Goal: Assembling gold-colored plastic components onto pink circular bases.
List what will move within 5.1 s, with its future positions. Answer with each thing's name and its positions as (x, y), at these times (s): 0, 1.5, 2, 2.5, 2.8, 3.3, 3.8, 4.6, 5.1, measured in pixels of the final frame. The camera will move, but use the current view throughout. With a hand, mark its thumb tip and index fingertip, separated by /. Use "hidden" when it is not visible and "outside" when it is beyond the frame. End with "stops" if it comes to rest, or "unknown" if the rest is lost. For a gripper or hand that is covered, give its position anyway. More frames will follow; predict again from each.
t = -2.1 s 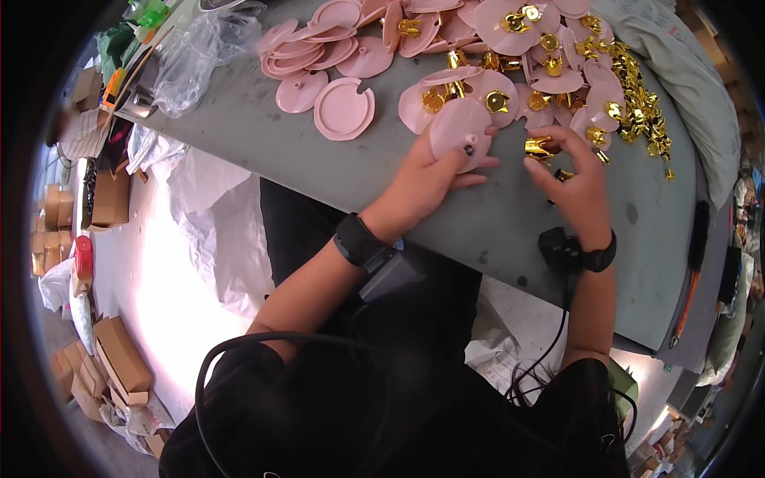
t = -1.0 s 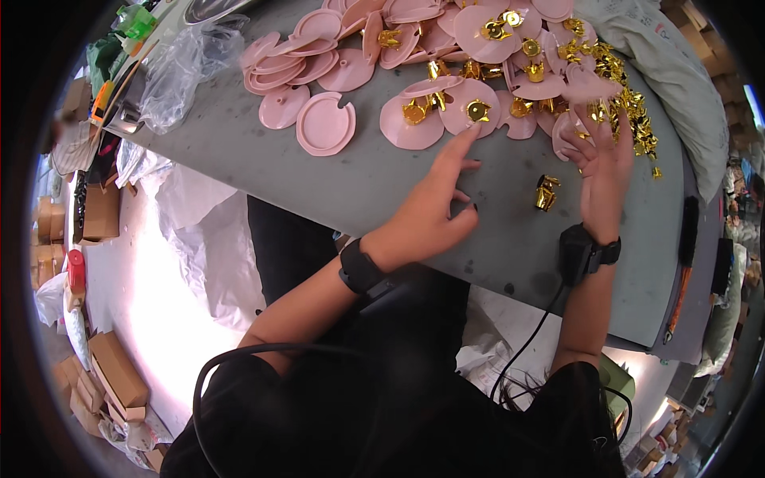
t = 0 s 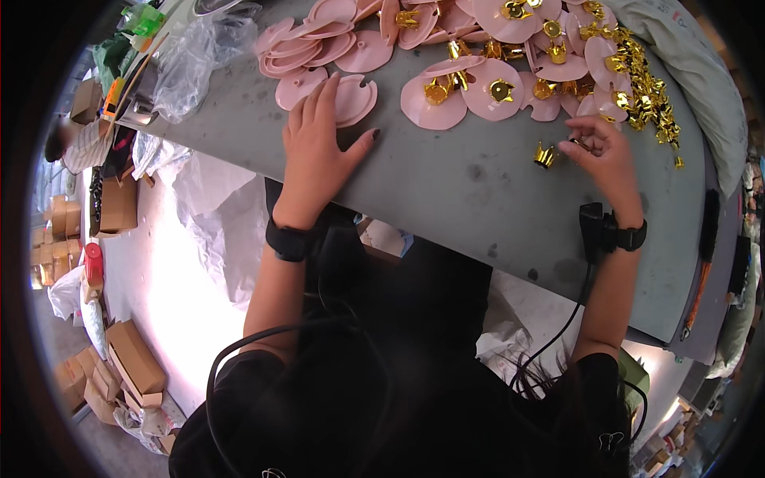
pink round lid: (348, 100) (499, 147) (499, 157) outside hidden hidden hidden hidden hidden
pink round lid: hidden hidden hidden hidden hidden (341, 6) (321, 18) (538, 114) (547, 121)
gold plastic crown: (582, 143) (517, 166) (521, 166) outside hidden hidden hidden hidden hidden
gold plastic crown: (545, 155) (545, 155) (545, 155) (545, 155) (548, 143) (557, 135) (548, 136) stops
left hand: (359, 129)/(345, 86) (470, 187)/(496, 132) (471, 190)/(499, 140) outside outside (381, 42)/(365, 15) (355, 66)/(353, 21) (510, 149)/(529, 94) (500, 158)/(540, 108)
right hand: (563, 146)/(569, 127) (501, 174)/(526, 149) (506, 176)/(529, 170) (547, 149)/(570, 122) (531, 154)/(546, 142) (533, 132)/(557, 146) (537, 129)/(549, 143) (534, 155)/(554, 147) (557, 137)/(545, 147)

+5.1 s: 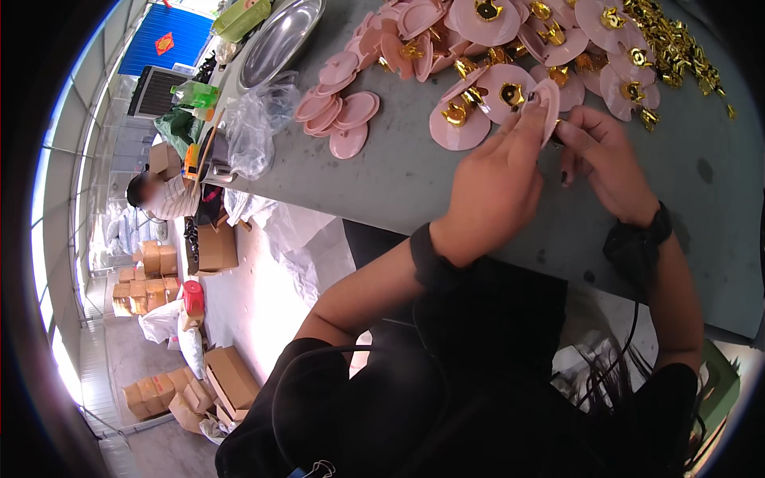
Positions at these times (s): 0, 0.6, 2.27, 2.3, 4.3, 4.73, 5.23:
pink round lid: hidden hidden (328, 111) (327, 110) (408, 129) (438, 143) (438, 143)
stack of gold crowns: hidden hidden (660, 123) (660, 122) (474, 127) (490, 138) (483, 143)
left hand: (523, 163)/(536, 100) outside (334, 121)/(324, 112) (332, 119)/(322, 111) (418, 152)/(402, 137) (445, 178)/(426, 153) (434, 174)/(418, 154)
right hand: (569, 124)/(564, 139) (639, 82)/(649, 78) (645, 127)/(657, 111) (643, 128)/(655, 113) (448, 144)/(461, 106) (454, 140)/(470, 126) (467, 144)/(469, 144)

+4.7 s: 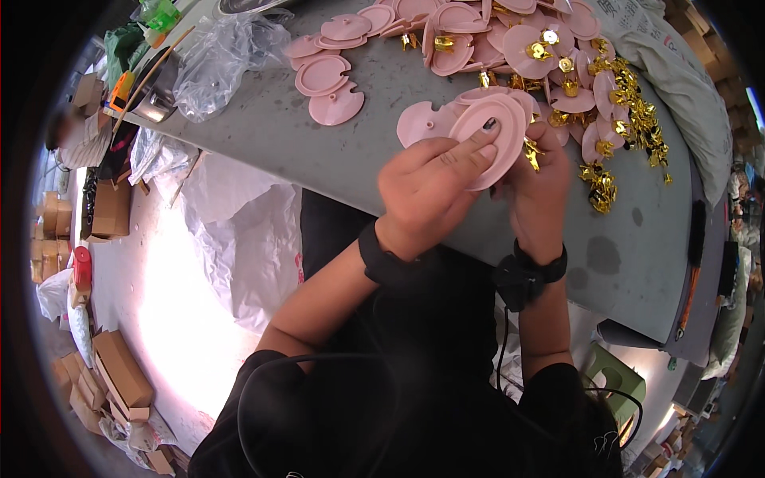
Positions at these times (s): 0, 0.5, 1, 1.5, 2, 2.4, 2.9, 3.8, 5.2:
pink round lid: (490, 141) (472, 138) (488, 141) outside hidden hidden hidden hidden hidden
pink round lid: (424, 125) (424, 125) (424, 125) (413, 98) (420, 102) (419, 99) (440, 95) hidden hidden
stack of gold crowns: (531, 153) (509, 153) (516, 172) (473, 136) (428, 104) (440, 108) (449, 108) hidden (498, 164)
left hand: (475, 174)/(485, 146) (454, 166)/(467, 143) (454, 170)/(470, 151) (390, 93)/(402, 94) (410, 105)/(413, 101) (409, 109)/(413, 87) (423, 129)/(422, 89) (446, 150)/(436, 96) (461, 172)/(466, 127)
right hand: (502, 143)/(509, 135) (502, 150)/(486, 148) (525, 139)/(497, 161) outside (415, 124)/(419, 92) (433, 123)/(434, 100) (442, 115)/(450, 98) (579, 140)/(594, 133) (495, 168)/(494, 150)

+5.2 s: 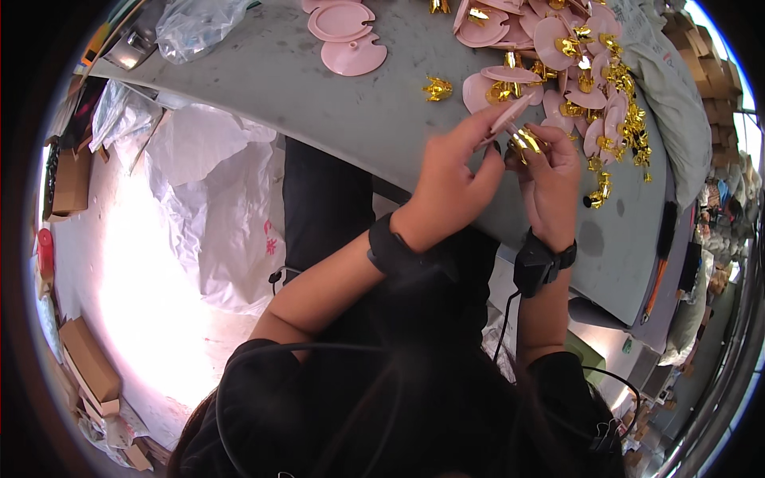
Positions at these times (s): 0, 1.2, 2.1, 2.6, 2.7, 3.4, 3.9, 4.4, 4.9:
pink round lid: (507, 118) (609, 36) (609, 36) hidden hidden hidden hidden hidden hidden
gold plastic crown: (438, 88) (436, 94) (451, 90) (567, 153) (571, 154) (574, 160) (572, 156) (568, 166) (549, 152)
left hand: (493, 146)/(510, 103) (433, 104)/(433, 71) (454, 110)/(452, 81) (560, 166)/(567, 142) (562, 162)/(567, 141) (555, 164)/(573, 145) (547, 159)/(568, 140) (552, 173)/(572, 150) (546, 167)/(551, 141)
right hand: (521, 147)/(520, 129) (651, 90)/(634, 74) (591, 158)/(592, 155) (591, 146)/(590, 140) (594, 148)/(594, 140) (570, 164)/(569, 141) (574, 163)/(580, 157) (570, 164)/(576, 157) (596, 151)/(587, 131)

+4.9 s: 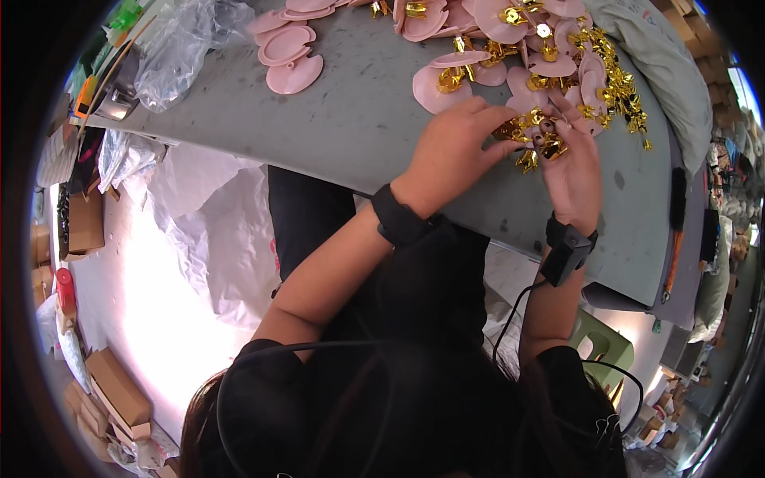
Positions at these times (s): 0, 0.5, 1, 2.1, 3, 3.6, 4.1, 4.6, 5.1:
gold plastic crown: (509, 130) (508, 129) (510, 132) hidden (498, 139) (503, 150) (498, 142) (499, 150) (475, 142)
stack of gold crowns: (550, 143) (538, 124) (525, 126) (526, 145) (520, 132) (527, 144) (521, 131) (514, 142) (493, 134)
left hand: (513, 147)/(514, 119) (512, 147)/(511, 118) (513, 149)/(508, 122) (512, 161)/(522, 135) (521, 152)/(517, 119) (527, 159)/(519, 130) (521, 152)/(513, 127) (512, 157)/(510, 127) (496, 152)/(496, 118)
right hand: (567, 120)/(556, 101) (565, 112)/(557, 112) (523, 132)/(543, 115) (531, 110)/(527, 107) (552, 111)/(548, 85) (568, 123)/(570, 96) (540, 134)/(548, 86) (523, 138)/(522, 95) (517, 132)/(500, 106)

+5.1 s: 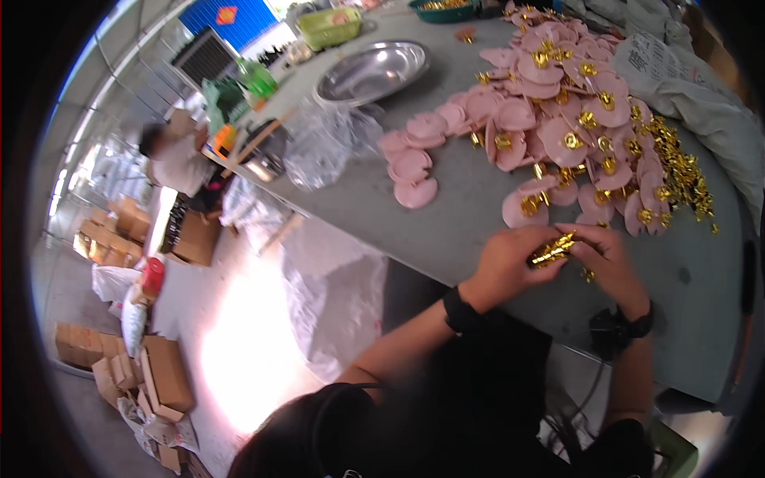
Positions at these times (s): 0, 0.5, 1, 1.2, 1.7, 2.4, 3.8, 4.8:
pink round lid: (409, 165) (409, 165) (409, 161) (405, 159) (521, 205) (536, 247) hidden hidden
pink round lid: (416, 191) (416, 191) (416, 191) (416, 191) (416, 191) (416, 191) (401, 192) (518, 225)
stack of gold crowns: (556, 249) (579, 231) (616, 223) (611, 222) (554, 238) (568, 258) (605, 241) (551, 250)
left hand: (558, 263)/(558, 235) (566, 247)/(582, 215) (426, 180)/(405, 148) (414, 174)/(398, 145) (500, 204)/(535, 195) (554, 289)/(553, 210) (418, 200)/(407, 178) (517, 256)/(520, 212)
right hand: (573, 245)/(563, 224) (575, 226)/(561, 215) (612, 217)/(607, 209) (604, 224)/(601, 208) (537, 246)/(552, 216) (550, 256)/(535, 241) (597, 237)/(601, 221) (534, 255)/(546, 226)

